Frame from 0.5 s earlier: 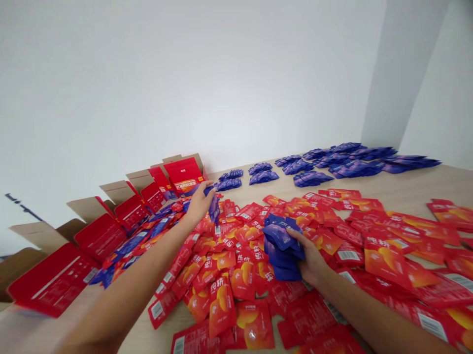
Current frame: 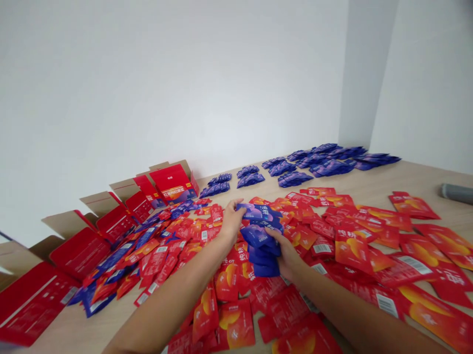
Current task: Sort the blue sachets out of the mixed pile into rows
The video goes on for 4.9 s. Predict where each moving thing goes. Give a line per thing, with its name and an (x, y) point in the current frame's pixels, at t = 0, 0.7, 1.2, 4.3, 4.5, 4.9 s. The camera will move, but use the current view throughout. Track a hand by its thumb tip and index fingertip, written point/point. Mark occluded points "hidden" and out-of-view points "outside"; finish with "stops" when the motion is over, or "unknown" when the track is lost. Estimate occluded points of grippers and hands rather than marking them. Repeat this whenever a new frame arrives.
stack of blue sachets: (263, 249) (261, 252) (245, 250) (265, 191) (263, 192) (257, 192)
blue sachet: (257, 211) (261, 224) hidden hidden hidden hidden
left hand: (245, 208)/(244, 200) (258, 242)/(255, 232) (246, 272)/(245, 241) (257, 206)/(253, 204) (254, 214)/(251, 209) (259, 200)/(255, 187)

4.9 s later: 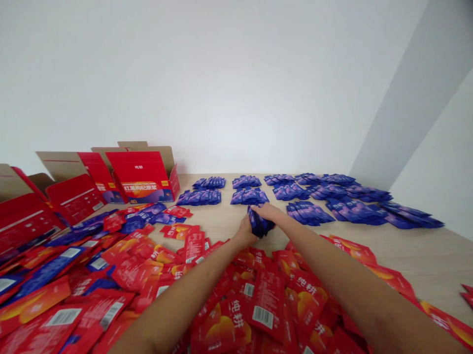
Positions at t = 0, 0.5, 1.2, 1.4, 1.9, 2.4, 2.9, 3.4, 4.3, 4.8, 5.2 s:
left hand: (263, 236)/(259, 213) (261, 240)/(254, 215) (247, 232)/(246, 210) (248, 233)/(244, 211) (258, 234)/(246, 212) (258, 234)/(247, 211) (255, 233)/(247, 212) stops
right hand: (250, 208)/(256, 208) (264, 213)/(268, 209) (265, 226)/(268, 215) (265, 232)/(269, 219) (278, 227)/(273, 217) (274, 230)/(268, 219) (268, 231)/(266, 220) (270, 230)/(269, 216) (279, 229)/(276, 218) (279, 229)/(277, 213) (281, 229)/(279, 214)

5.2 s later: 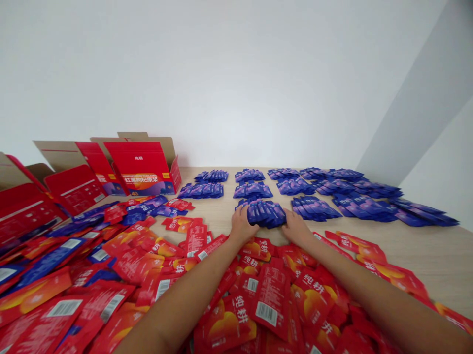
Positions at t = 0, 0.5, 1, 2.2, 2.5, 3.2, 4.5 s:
left hand: (256, 225)/(249, 205) (251, 217)/(246, 204) (236, 212)/(238, 204) (244, 225)/(245, 205) stops
right hand: (285, 225)/(283, 209) (285, 222)/(280, 206) (254, 211)/(251, 205) (282, 201)/(281, 201) (283, 201)/(282, 201) (272, 211)/(270, 209) (281, 214)/(280, 218)

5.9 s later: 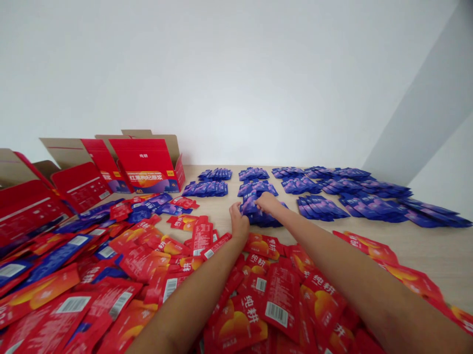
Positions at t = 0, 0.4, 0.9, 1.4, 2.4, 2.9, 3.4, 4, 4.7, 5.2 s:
blue sachet: hidden hidden hidden hidden hidden (297, 200) (292, 206) (280, 211) hidden hidden
left hand: (243, 219)/(241, 203) (244, 219)/(242, 203) (245, 221)/(245, 206) (245, 222)/(246, 206) (245, 221)/(245, 206) (254, 225)/(256, 207) (254, 226)/(257, 207) (253, 226)/(256, 207) (252, 226)/(256, 206) (248, 224)/(251, 207)

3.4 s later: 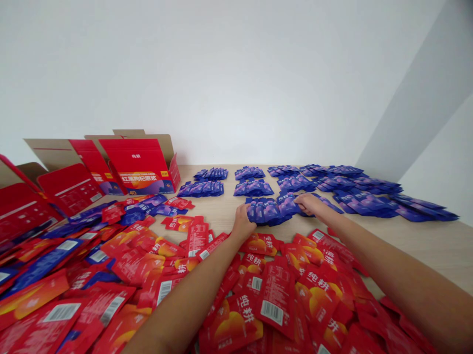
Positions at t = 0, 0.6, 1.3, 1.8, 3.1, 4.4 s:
blue sachet: (288, 205) (276, 209) hidden hidden hidden hidden
right hand: (290, 200)/(302, 204) (282, 209)/(290, 214) (286, 208)/(287, 215) (289, 210)/(289, 217) outside (207, 334)/(202, 297)

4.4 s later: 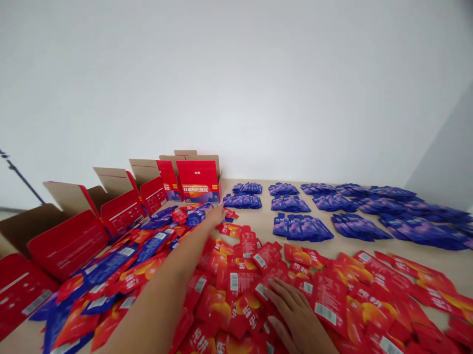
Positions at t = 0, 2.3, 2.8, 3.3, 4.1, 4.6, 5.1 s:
blue sachet: hidden hidden hidden hidden (252, 318) (261, 267) (260, 268)
blue sachet: hidden hidden hidden hidden hidden (194, 221) (223, 210)
left hand: (226, 211)/(223, 204) (173, 230)/(174, 225) (118, 275)/(109, 260) (97, 270)/(102, 269) (212, 251)/(213, 257) (207, 230)/(206, 218) (213, 218)/(217, 216)
right hand: (270, 318)/(261, 290) (239, 311)/(231, 288) outside outside (239, 299)/(235, 297) (265, 249)/(250, 257) (269, 246)/(255, 253)

